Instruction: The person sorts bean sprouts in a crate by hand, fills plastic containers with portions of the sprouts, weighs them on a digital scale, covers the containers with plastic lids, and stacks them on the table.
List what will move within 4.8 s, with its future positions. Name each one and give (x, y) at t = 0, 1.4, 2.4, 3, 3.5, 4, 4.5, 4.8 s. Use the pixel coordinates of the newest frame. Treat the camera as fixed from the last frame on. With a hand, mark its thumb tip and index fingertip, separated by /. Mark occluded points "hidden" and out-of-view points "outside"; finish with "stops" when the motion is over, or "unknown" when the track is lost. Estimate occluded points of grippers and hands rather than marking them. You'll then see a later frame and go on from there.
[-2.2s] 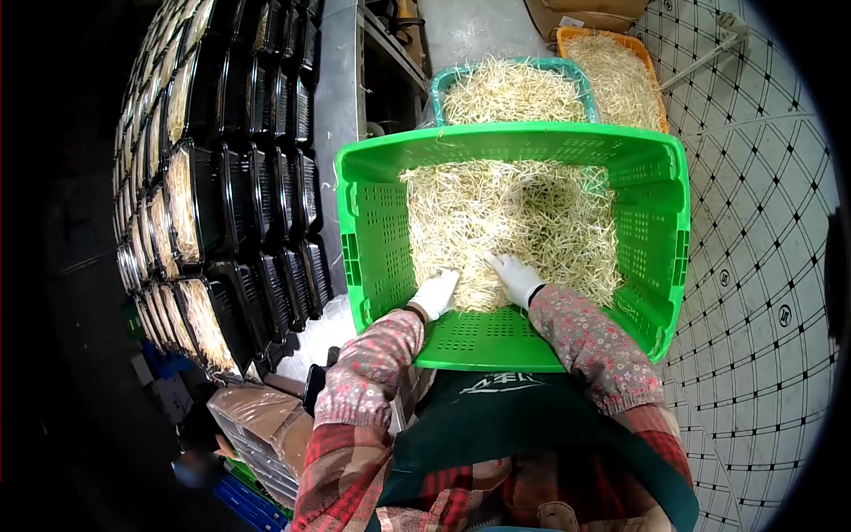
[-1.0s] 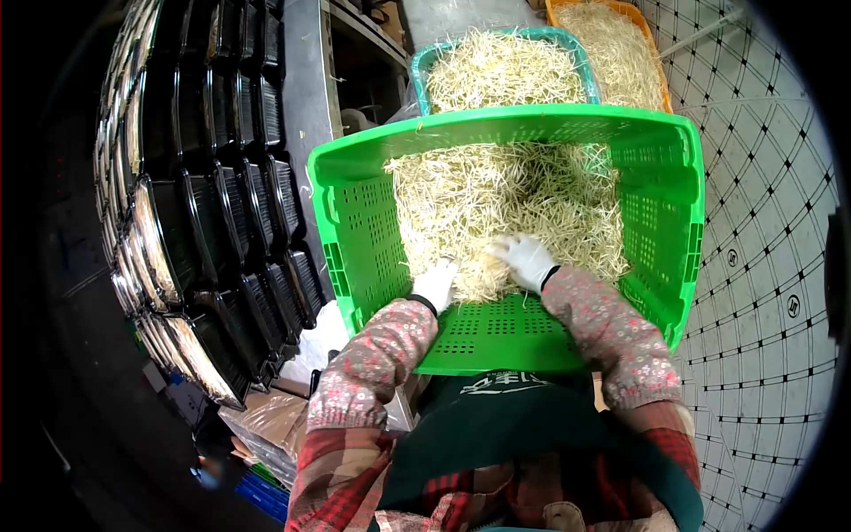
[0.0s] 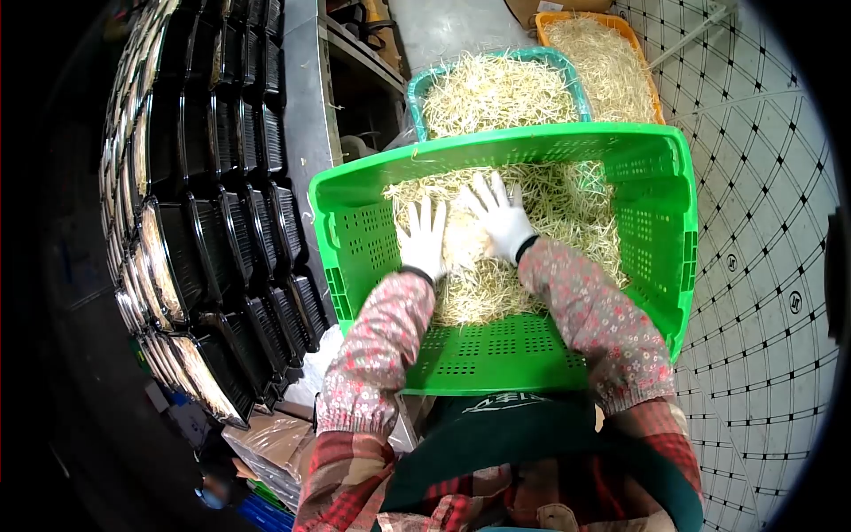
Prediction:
black plastic tray: hidden (323, 421) (338, 403) (319, 484) (363, 510) (363, 515) (351, 526) (351, 526)
handful of bean sprouts: hidden (442, 287) (488, 263) (354, 456) outside (364, 529) (356, 523) (347, 521)
left hand: (458, 256)/(441, 202) (452, 292)/(440, 280) (335, 432)/(338, 432) (326, 492)/(303, 501) (366, 523)/(360, 515) (371, 517)/(355, 518) (368, 514)/(354, 509) (359, 505)/(345, 501)
right hand: (488, 244)/(464, 189) (464, 307)/(453, 250) (482, 261)/(474, 231) (370, 427)/(339, 412) (363, 525)/(350, 531) (375, 524)/(357, 521) (370, 524)/(349, 512) (352, 529)/(337, 520)

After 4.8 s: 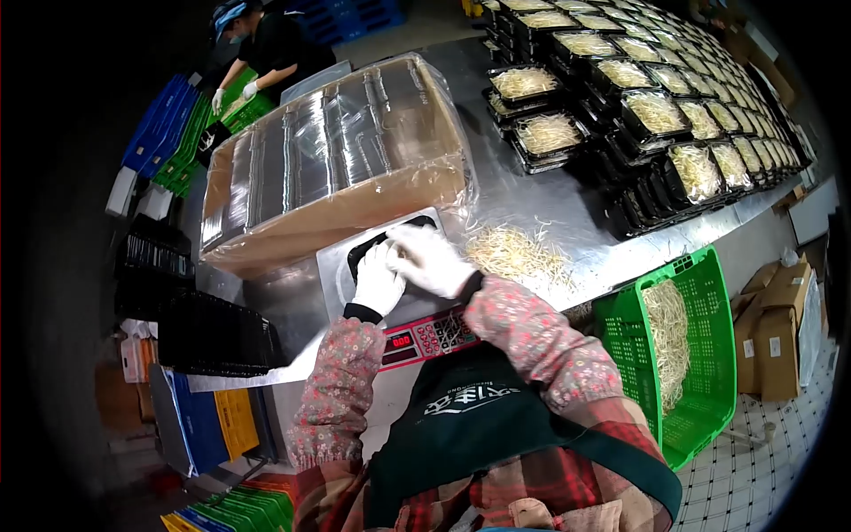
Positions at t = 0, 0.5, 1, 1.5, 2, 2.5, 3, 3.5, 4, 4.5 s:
left hand: (407, 267)/(401, 242) (341, 282)/(321, 261) (335, 284)/(331, 268) (379, 272)/(368, 250) (376, 257)/(366, 230) (388, 271)/(372, 242) (386, 265)/(382, 244) (403, 256)/(396, 244) (350, 248)/(341, 233) (286, 238)/(289, 222)
right hand: (391, 265)/(392, 233) (501, 268)/(488, 229) (489, 227)/(482, 208) (406, 275)/(382, 240) (438, 257)/(417, 222) (483, 223)/(485, 217) (407, 257)/(411, 214) (378, 271)/(385, 226) (390, 159)/(369, 147) (354, 173)/(331, 117)

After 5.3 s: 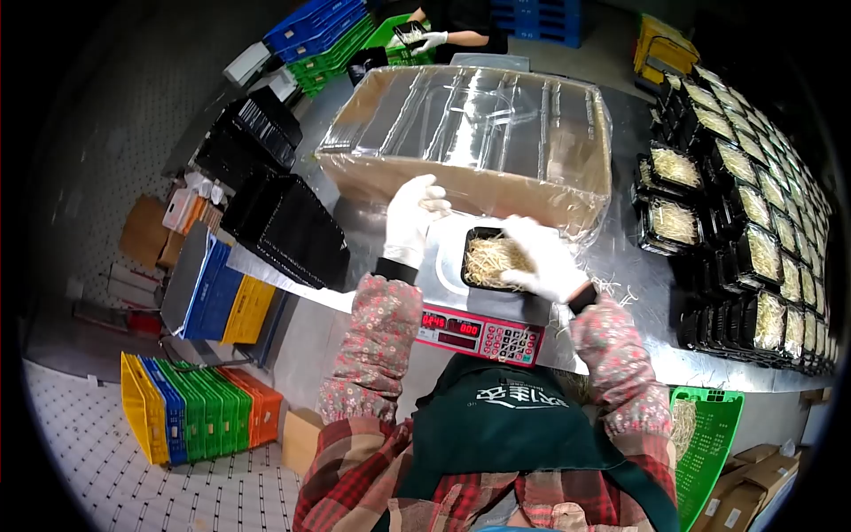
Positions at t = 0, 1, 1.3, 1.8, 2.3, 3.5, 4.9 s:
black plastic tray: (503, 259) (503, 259) (510, 261) (511, 267) (511, 267) (593, 261) (681, 213)
clear plastic lid: (472, 213) (507, 250) (510, 258) (511, 266) (512, 265) (595, 260) (683, 210)
handful of bean sprouts: (496, 259) (496, 259) (510, 262) (511, 268) (512, 267) (595, 262) (683, 210)
left hand: (419, 182)/(431, 178) (460, 254)/(468, 243) (476, 223)/(473, 210) (471, 241)/(476, 233) (468, 291)/(469, 289) (498, 274)/(511, 287) (266, 222)/(259, 232)
right hand: (509, 274)/(511, 227) (555, 246)/(554, 213) (549, 233)/(553, 224) (543, 239)/(544, 239) (555, 285)/(558, 285) (620, 249)/(621, 244) (638, 274)/(634, 269)

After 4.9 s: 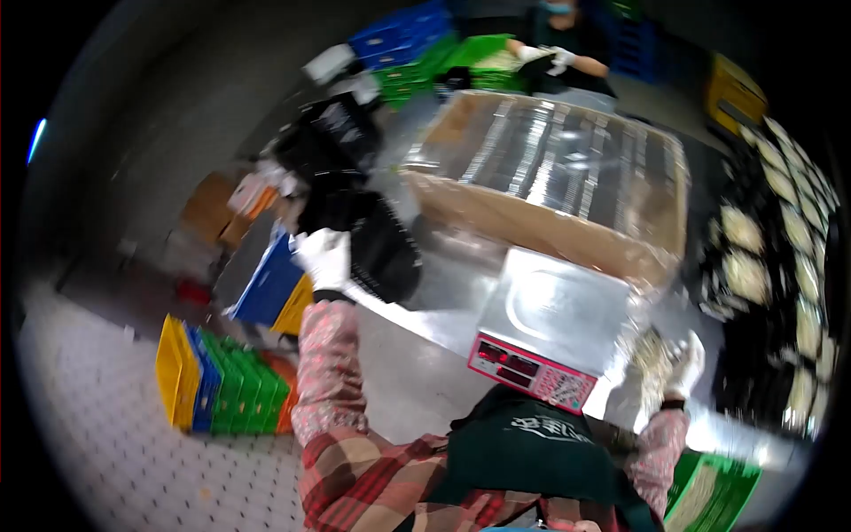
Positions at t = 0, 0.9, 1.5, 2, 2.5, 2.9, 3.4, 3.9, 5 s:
black plastic tray: (332, 213) (681, 372) (689, 389) stops
left hand: (345, 234)/(337, 242) (676, 409)/(701, 392) (636, 523)/(644, 531) outside (657, 522)/(671, 525) (641, 514)/(646, 526) (669, 491)/(674, 490) (673, 485)/(680, 477) (668, 497)/(684, 473)
right hand: (693, 338)/(690, 332) outside outside outside outside outside/(641, 528) outside outside (679, 522)/(688, 528)

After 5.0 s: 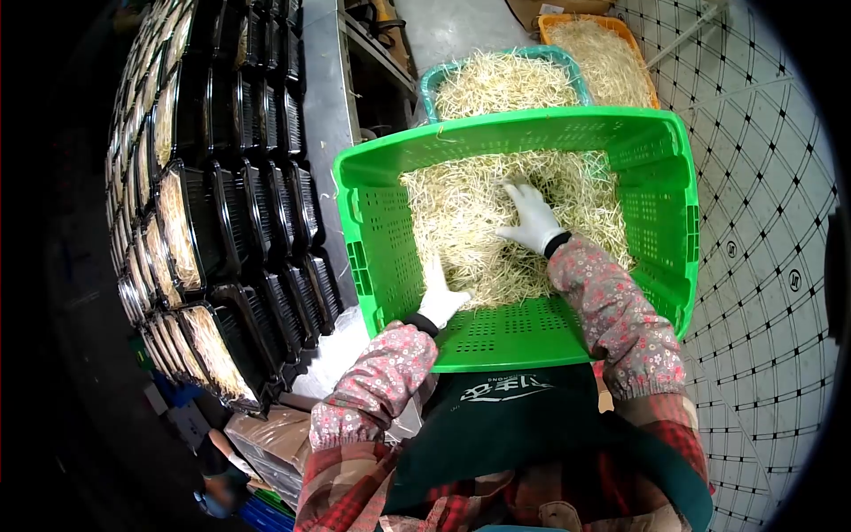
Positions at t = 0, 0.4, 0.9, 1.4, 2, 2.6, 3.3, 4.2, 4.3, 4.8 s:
black plastic tray: (347, 416) (347, 416) (347, 416) (347, 416) (349, 418) (354, 413) (326, 403) stops
handful of bean sprouts: hidden (476, 232) (486, 212) (487, 212) (406, 267) (351, 419) (324, 411) stops
left hand: (473, 288)/(441, 256) (460, 247)/(466, 206) (467, 245)/(480, 211) (390, 348)/(383, 334) (372, 454)/(373, 445) (361, 440)/(366, 441) (339, 431)/(352, 415) (551, 249)/(536, 206) (540, 259)/(542, 238) (541, 208)/(517, 166)
right hand: (500, 233)/(508, 180) (494, 239)/(481, 196) (495, 215)/(503, 190) (490, 222)/(485, 198) (399, 329)/(384, 304) (347, 444)/(327, 436) (446, 288)/(436, 270) (559, 216)/(570, 183) (570, 234)/(564, 214) (556, 189)/(572, 148)

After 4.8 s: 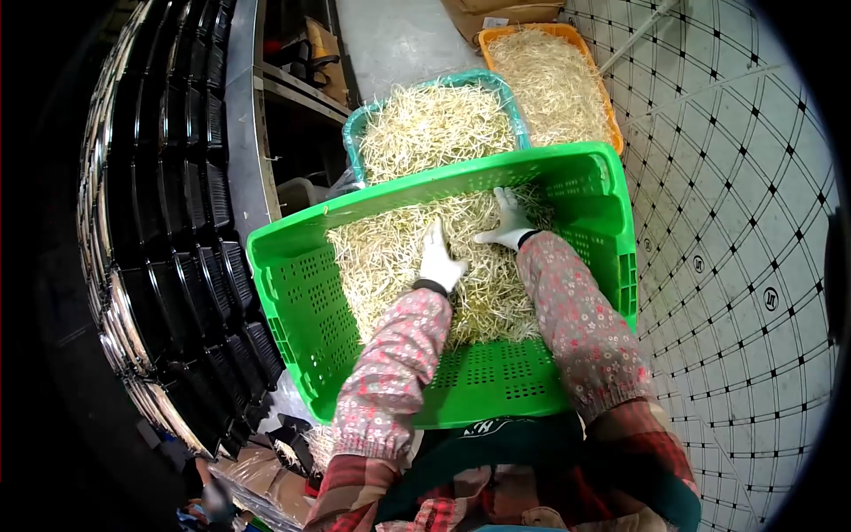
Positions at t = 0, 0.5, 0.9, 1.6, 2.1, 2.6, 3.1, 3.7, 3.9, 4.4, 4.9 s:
left hand: (465, 258)/(435, 216) (479, 275)/(479, 253) (421, 278)/(408, 249) (410, 299)/(403, 272) (468, 302)/(470, 274) (470, 308)/(478, 295) (455, 303)/(454, 263) (382, 311)/(369, 285) (382, 327)/(378, 307) (409, 338)/(412, 314) (418, 340)/(415, 315)
right hand: (482, 235)/(500, 186) (515, 282)/(513, 237) (523, 269)/(533, 235) (509, 275)/(515, 248) (494, 272)/(502, 242) (484, 303)/(479, 276) (490, 285)/(478, 251) (451, 279)/(445, 267) (449, 292)/(437, 266) (424, 335)/(405, 306) (445, 322)/(434, 312)

